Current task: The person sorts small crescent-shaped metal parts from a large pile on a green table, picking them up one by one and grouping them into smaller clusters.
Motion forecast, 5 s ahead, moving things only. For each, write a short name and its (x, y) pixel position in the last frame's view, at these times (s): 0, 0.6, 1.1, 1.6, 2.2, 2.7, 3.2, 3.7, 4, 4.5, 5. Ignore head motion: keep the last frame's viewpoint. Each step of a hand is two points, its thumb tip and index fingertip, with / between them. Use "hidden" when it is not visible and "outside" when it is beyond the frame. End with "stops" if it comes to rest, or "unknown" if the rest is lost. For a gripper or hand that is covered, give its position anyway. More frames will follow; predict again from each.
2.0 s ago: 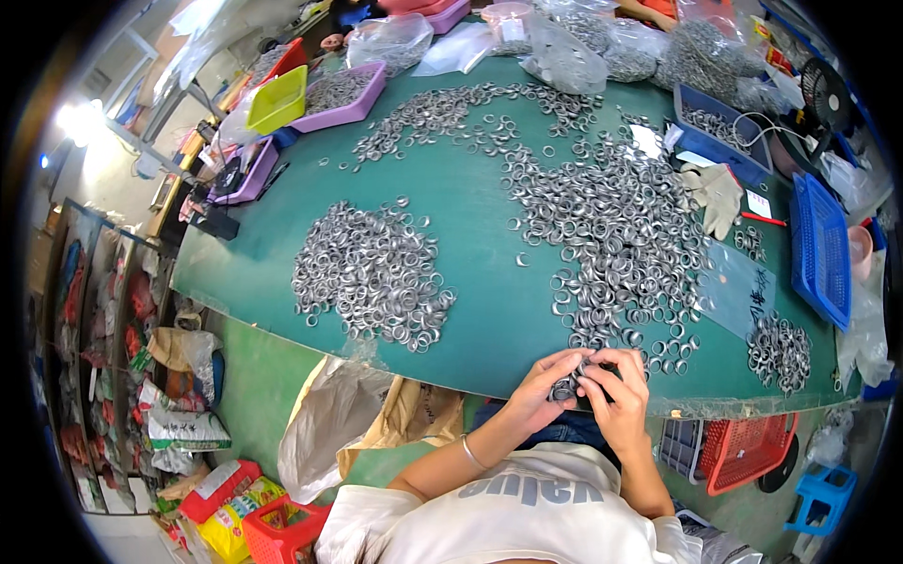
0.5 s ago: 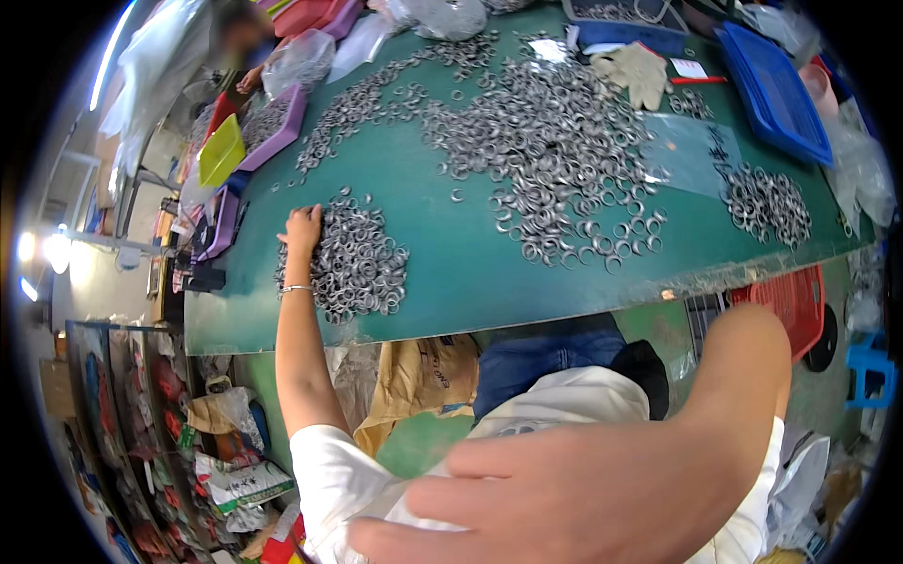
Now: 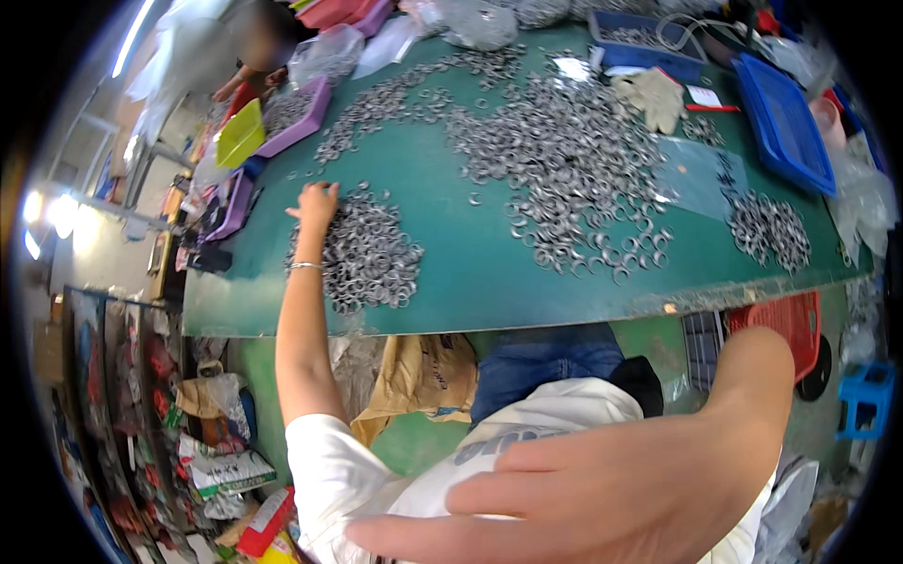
handful of metal rings: hidden hidden (373, 126) (413, 107) (522, 134) hidden hidden hidden hidden hidden hidden
handful of metal rings: hidden hidden hidden hidden hidden hidden hidden (578, 252) (544, 292) (549, 301) (542, 299)
left hand: (340, 188)/(331, 188) (345, 191)/(337, 188) (367, 115)/(348, 114) (422, 107)/(409, 100) (532, 142)/(527, 124) (562, 192)/(568, 163) (545, 242)/(551, 211) (548, 291)/(542, 257) (543, 279)/(564, 278) (545, 274)/(568, 270) (547, 291)/(556, 271)
right hand: outside (561, 241)/(506, 217) (525, 129)/(503, 98) (505, 147)/(489, 122) (544, 166)/(532, 148) (577, 193)/(568, 171) (585, 225)/(584, 209) (583, 251)/(580, 251) (585, 241)/(580, 233) (570, 273)/(570, 262) (600, 227)/(605, 221)

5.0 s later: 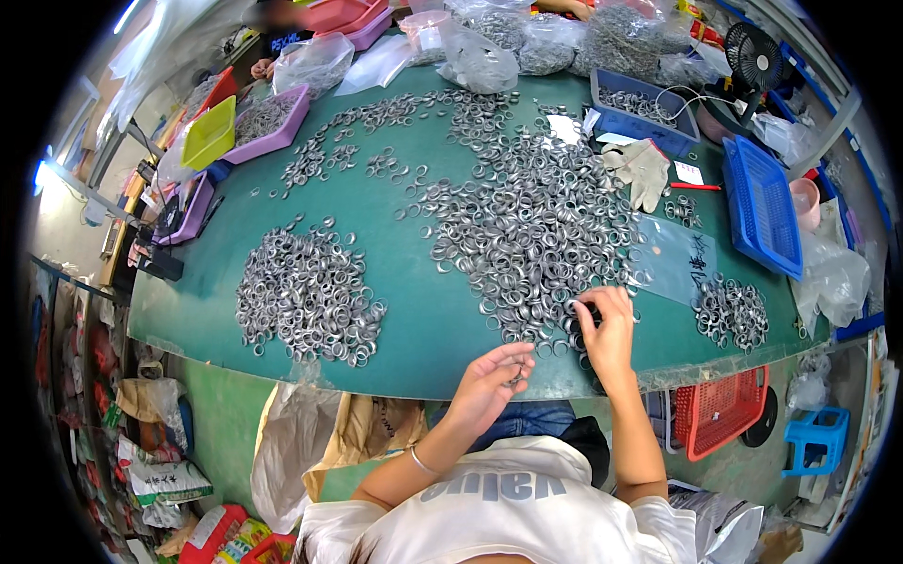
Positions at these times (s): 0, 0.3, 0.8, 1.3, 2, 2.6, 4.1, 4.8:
left hand: (519, 367)/(529, 346) (525, 357)/(541, 346) (521, 359)/(535, 351) (522, 370)/(539, 366) (526, 369)/(543, 363) (521, 360)/(535, 369) (525, 359)/(538, 351) (532, 359)/(539, 346)
right hand: (578, 307)/(584, 302) (540, 369)/(541, 363) (563, 334)/(565, 332) (587, 325)/(590, 319) (567, 333)/(576, 329) (564, 345)/(569, 344) (562, 307)/(564, 293) (569, 328)/(561, 329)

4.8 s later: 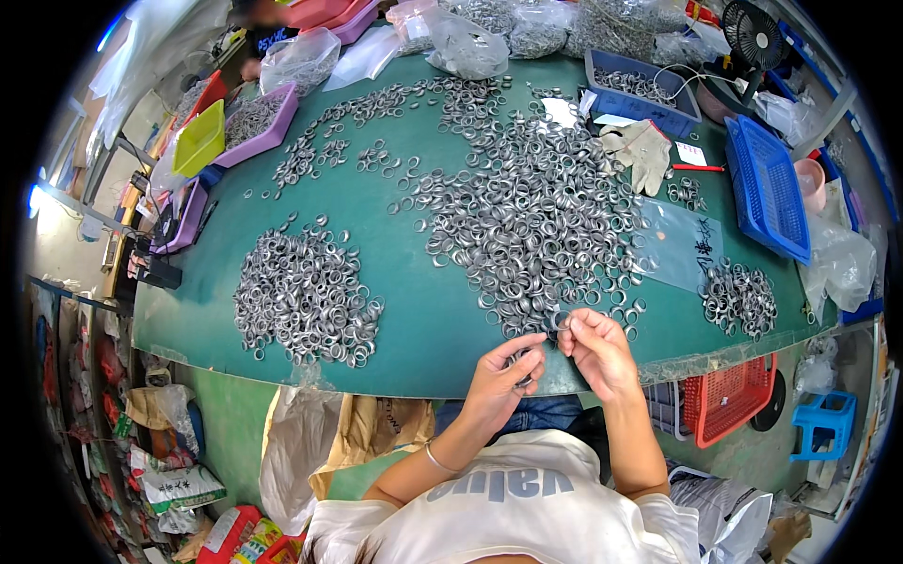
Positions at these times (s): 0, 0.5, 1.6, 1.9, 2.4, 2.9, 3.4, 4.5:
handful of metal rings: (519, 372) (519, 365) (527, 383) (528, 379) (530, 387) (529, 378) (525, 370) (520, 372)
small metal ring: (560, 320) (720, 309) hidden hidden hidden hidden hidden hidden
left hand: (537, 353)/(544, 338) (508, 339)/(535, 339) (534, 356)/(553, 366) (534, 351)/(550, 353) (541, 363)/(552, 359) (533, 355)/(549, 350) (534, 348)/(543, 338) (528, 340)/(540, 331)
right hand: (575, 320)/(566, 321) (719, 305)/(723, 302) (599, 330)/(600, 321) (585, 337)/(591, 331) (578, 284)/(571, 262) (586, 313)/(582, 309) (577, 321)/(577, 307) (547, 356)/(546, 347)

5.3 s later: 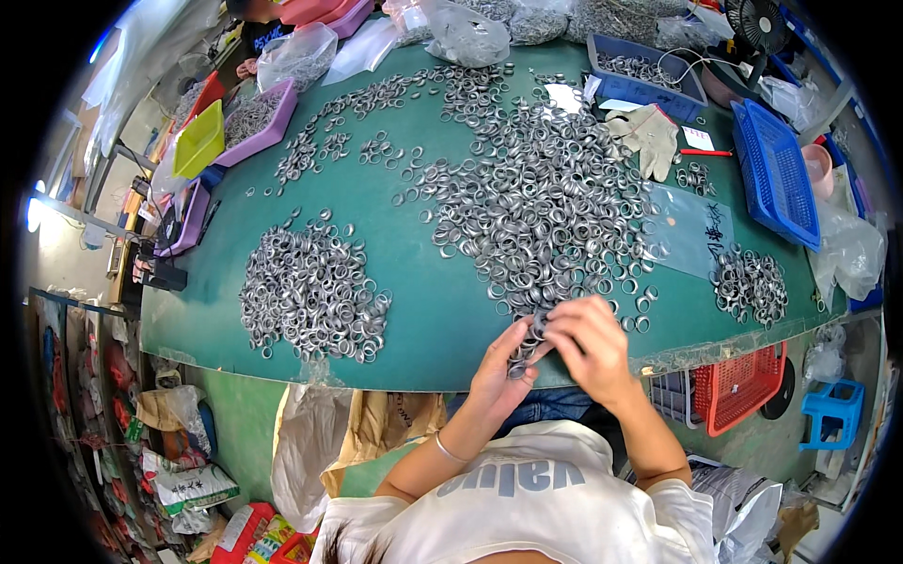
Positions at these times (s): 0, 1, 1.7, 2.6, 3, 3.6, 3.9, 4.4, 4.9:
handful of metal rings: (522, 355) (362, 308) hidden hidden hidden hidden hidden hidden hidden
a few metal rings: hidden hidden hidden hidden hidden hidden (579, 298) (547, 373) (542, 368)
left hand: (520, 326)/(535, 315) (347, 284)/(350, 276) (295, 245)/(293, 236) (493, 320)/(477, 287) outside outside (538, 391)/(558, 377) (544, 346)/(574, 354) (540, 344)/(561, 336)
right hand: (554, 331)/(556, 323) (571, 338)/(568, 332) (564, 334)/(562, 328) (552, 310)/(579, 263) (546, 298)/(561, 266) (552, 302)/(565, 292) (585, 295)/(595, 294) (582, 343)/(577, 337) (569, 361)/(563, 351)

